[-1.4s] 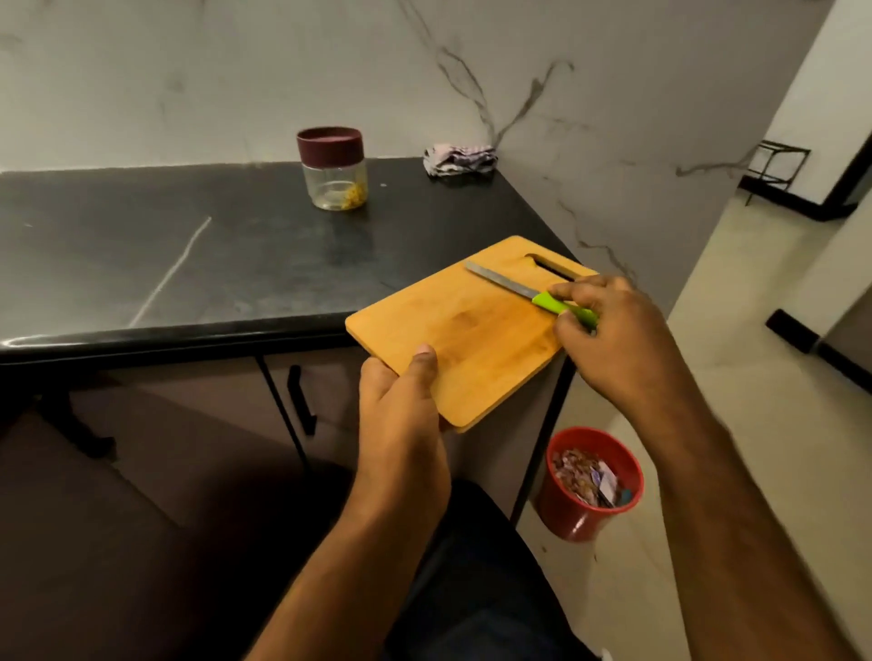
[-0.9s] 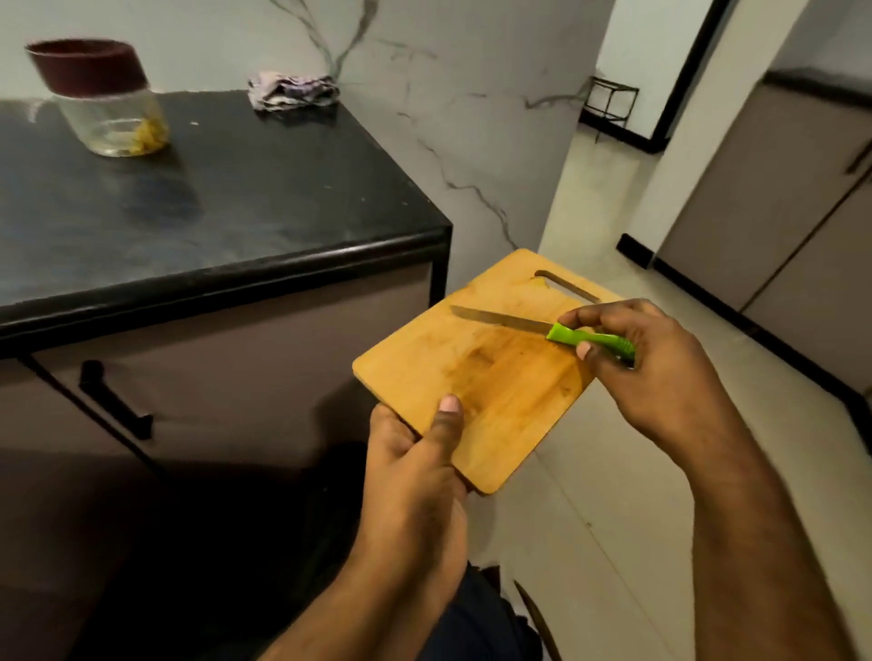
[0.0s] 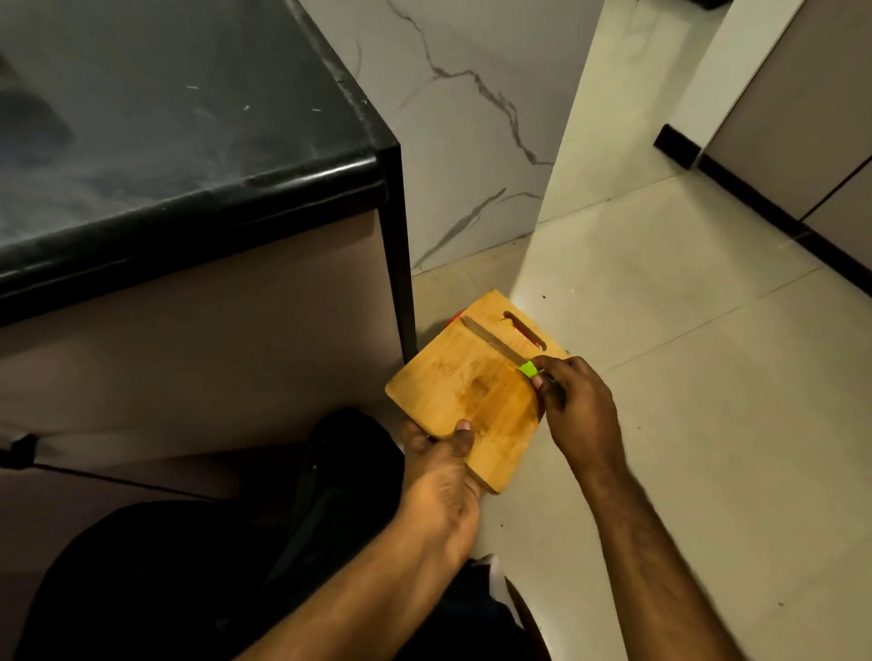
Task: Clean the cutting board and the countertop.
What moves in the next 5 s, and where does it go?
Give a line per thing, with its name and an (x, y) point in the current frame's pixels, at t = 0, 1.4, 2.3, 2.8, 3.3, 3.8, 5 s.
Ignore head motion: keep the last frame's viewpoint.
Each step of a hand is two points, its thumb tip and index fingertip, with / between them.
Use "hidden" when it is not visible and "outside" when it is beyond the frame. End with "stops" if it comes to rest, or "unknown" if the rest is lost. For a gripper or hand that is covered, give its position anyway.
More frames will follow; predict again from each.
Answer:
wooden cutting board: (474, 388) (464, 303) (465, 310) (476, 319) (477, 321) (526, 386) outside
green-handled knife: (520, 363) (500, 323) (525, 373) (510, 333) (534, 351) (535, 382) outside
left hand: (476, 421)/(443, 388) (458, 317)/(439, 294) (464, 320)/(440, 297) (463, 318)/(455, 299) (460, 317)/(448, 296) (416, 366)/(431, 358) outside
right hand: (537, 376)/(537, 361) (508, 338)/(506, 320) (534, 383)/(528, 377) (518, 348)/(516, 335) (541, 369)/(541, 357) (571, 404)/(553, 365) (31, 570)/outside

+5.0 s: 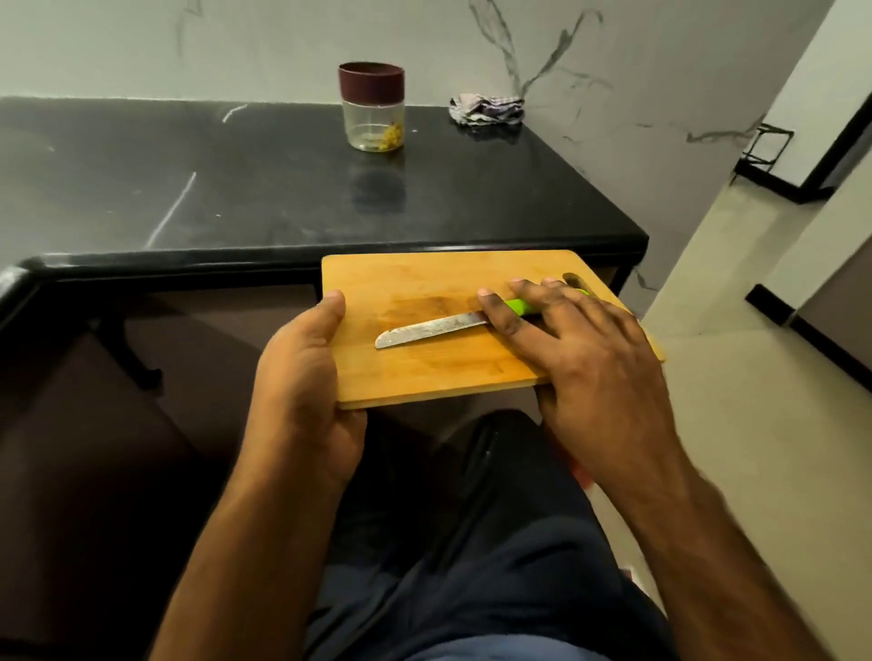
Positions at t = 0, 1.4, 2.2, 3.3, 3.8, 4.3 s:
wooden cutting board: (477, 324) (362, 177) stops
green-handled knife: (490, 315) (362, 173) (378, 169) (384, 64) stops
left hand: (344, 289)/(369, 297) (316, 173)/(267, 167) (439, 172)/(399, 130) (394, 118)/(355, 42) (389, 81)/(349, 45) (505, 89)/(471, 33)
right hand: (525, 366)/(495, 282) (369, 228)/(352, 159) (463, 152)/(462, 140) (425, 71)/(424, 60) (414, 58)/(421, 39) (504, 120)/(516, 106)

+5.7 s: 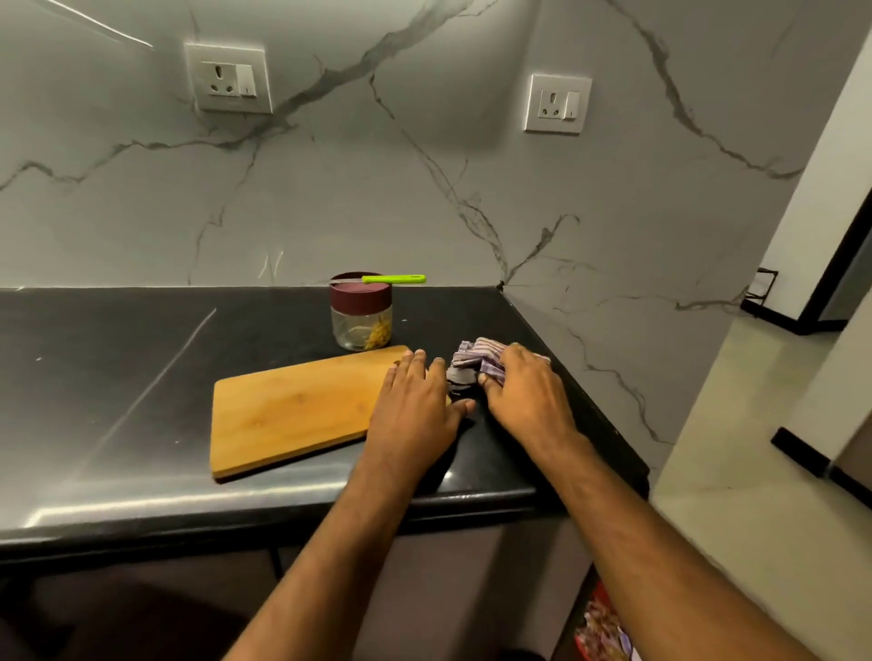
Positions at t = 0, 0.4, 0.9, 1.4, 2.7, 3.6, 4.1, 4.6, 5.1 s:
wooden cutting board: (320, 409) (320, 409) (316, 402) (449, 409) (451, 407) (449, 416) (465, 406) (458, 410) (458, 413)
purple checked cloth: (480, 363) (458, 387) (394, 377) (522, 395) (397, 370) (448, 386) (385, 407) (542, 391) (392, 380)
left hand: (471, 396)/(438, 351) (394, 419)/(358, 379) (297, 410)/(237, 412) (430, 421)/(368, 394) (432, 444)/(379, 404) (429, 447)/(361, 424) (416, 455)/(362, 400) (433, 448)/(360, 426) (429, 448)/(361, 413)
right hand: (479, 373)/(498, 359) (482, 405)/(489, 375) (425, 388)/(402, 349) (549, 412)/(536, 371) (397, 359)/(390, 339) (456, 367)/(448, 347) (389, 394)/(386, 372) (563, 374)/(557, 365) (398, 360)/(390, 346)

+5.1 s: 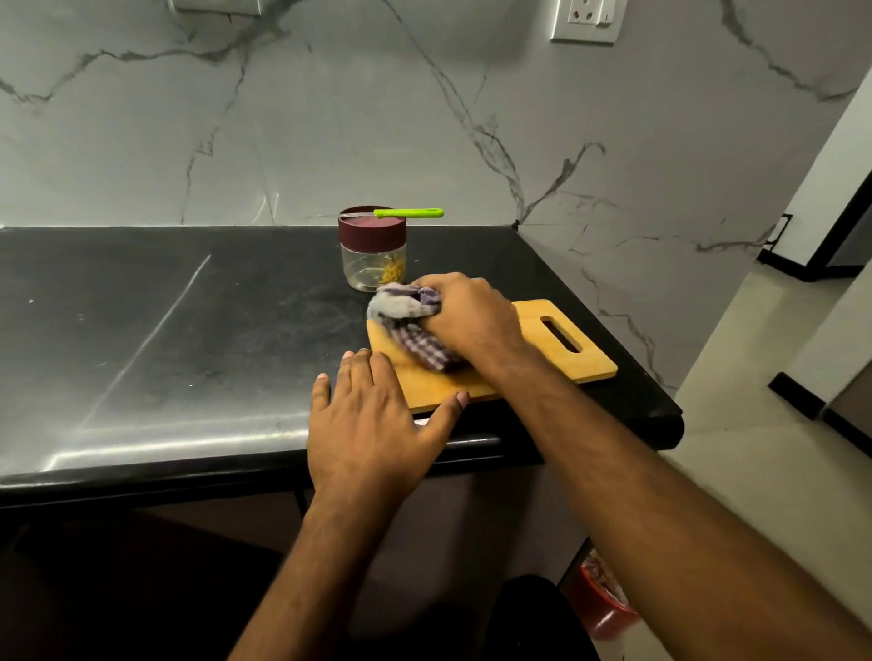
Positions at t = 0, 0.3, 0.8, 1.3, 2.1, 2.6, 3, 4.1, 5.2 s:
wooden cutting board: (490, 354) (481, 352) (480, 352) (297, 343) (191, 375) (171, 367) stops
purple checked cloth: (411, 322) (530, 295) (550, 339) (371, 321) (231, 345) (243, 318) (288, 349) (303, 352) (684, 343)
left hand: (458, 391)/(381, 356) (461, 390)/(380, 363) (448, 384)/(369, 364) (256, 385)/(124, 376) (268, 451)/(124, 456) (246, 439)/(98, 441) (309, 435)/(237, 389) (278, 424)/(274, 410) (661, 375)/(662, 340)
right hand: (418, 300)/(409, 285) (545, 274)/(545, 267) (539, 324)/(564, 333) (360, 314)/(371, 314) (238, 343)/(235, 340) (239, 306)/(246, 306) (286, 311)/(295, 294) (292, 367)/(279, 339) (676, 351)/(667, 315)

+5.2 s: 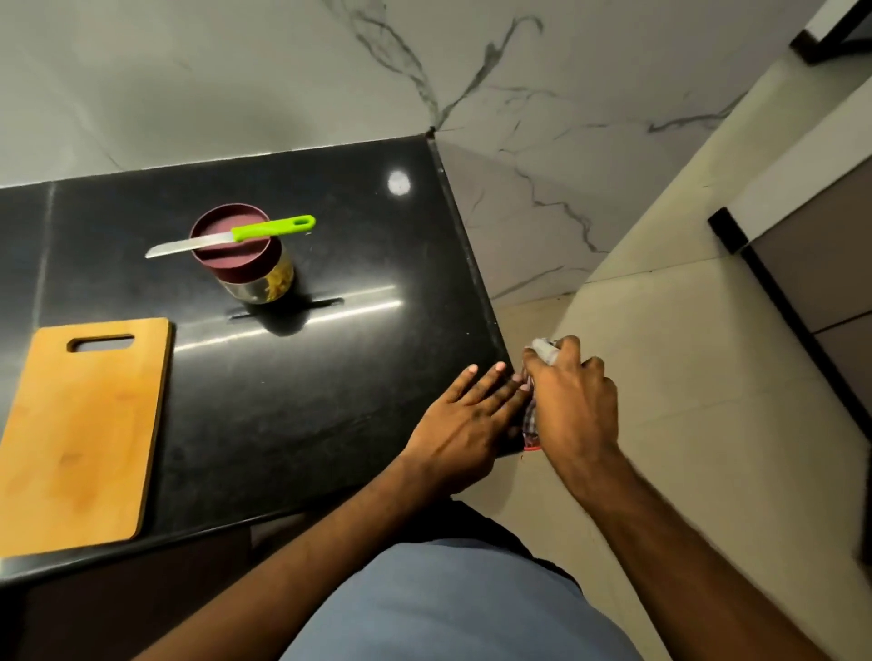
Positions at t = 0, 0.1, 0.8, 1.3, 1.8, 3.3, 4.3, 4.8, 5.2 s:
purple checked cloth: (538, 382) (510, 365) (197, 350) (310, 324) (531, 329) (257, 273) (171, 257) (325, 234) (493, 273)
clear jar with maroon lid: (247, 256) (247, 256) (247, 256) (247, 256) (247, 256) (189, 223) (87, 217) stops
left hand: (507, 423)/(522, 376) (475, 399)/(478, 350) (193, 399)/(175, 358) (318, 374)/(296, 329) (524, 356)/(519, 311) (228, 267)/(166, 232) (180, 302)/(162, 268) (321, 279)/(320, 239) (462, 315)/(483, 276)
right hand: (530, 390)/(534, 347) (511, 361)/(513, 323) (200, 376)/(177, 335) (282, 327)/(302, 302) (519, 338)/(525, 302) (254, 275)/(239, 238) (164, 278)/(161, 245) (311, 225)/(330, 208) (483, 291)/(490, 276)

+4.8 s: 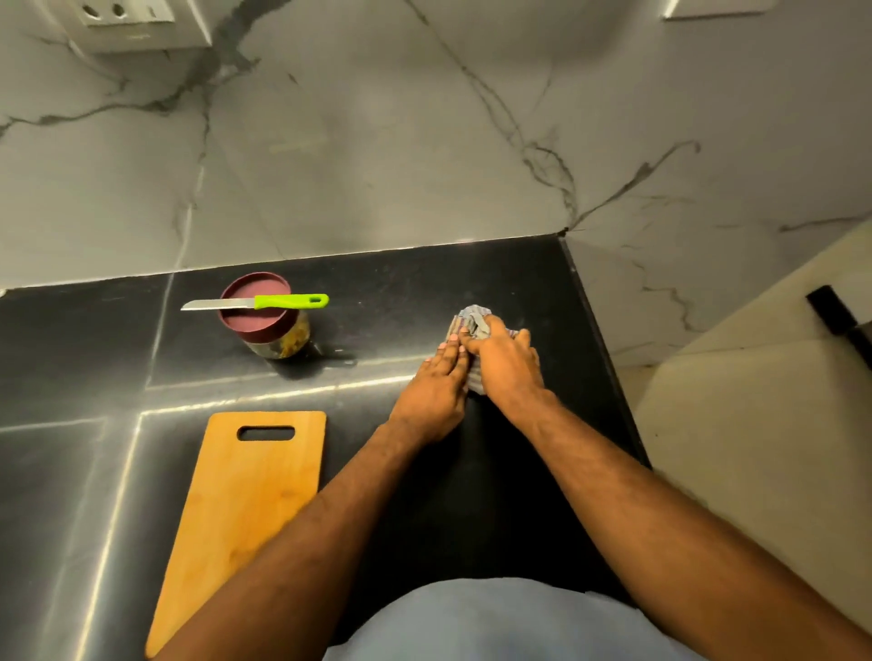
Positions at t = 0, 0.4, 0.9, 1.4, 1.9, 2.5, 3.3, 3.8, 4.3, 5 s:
purple checked cloth: (473, 341) (639, 390) (607, 365) (395, 292) (488, 276) (659, 357) (364, 285) (458, 259) (648, 360) (550, 343)
left hand: (462, 383)/(461, 341) (606, 433)/(626, 392) (580, 402)/(576, 357) (387, 338)/(369, 299) (476, 310)/(472, 274) (612, 398)/(623, 352) (373, 335)/(353, 308) (453, 298)/(452, 265) (610, 381)/(629, 347) (505, 334)/(531, 344)
right hand: (463, 334)/(476, 314) (629, 409)/(632, 390) (596, 378)/(605, 343) (400, 294)/(394, 276) (491, 281)/(504, 258) (645, 371)/(654, 362) (358, 290)/(359, 264) (465, 268)/(469, 254) (637, 374)/(643, 363) (567, 375)/(576, 334)

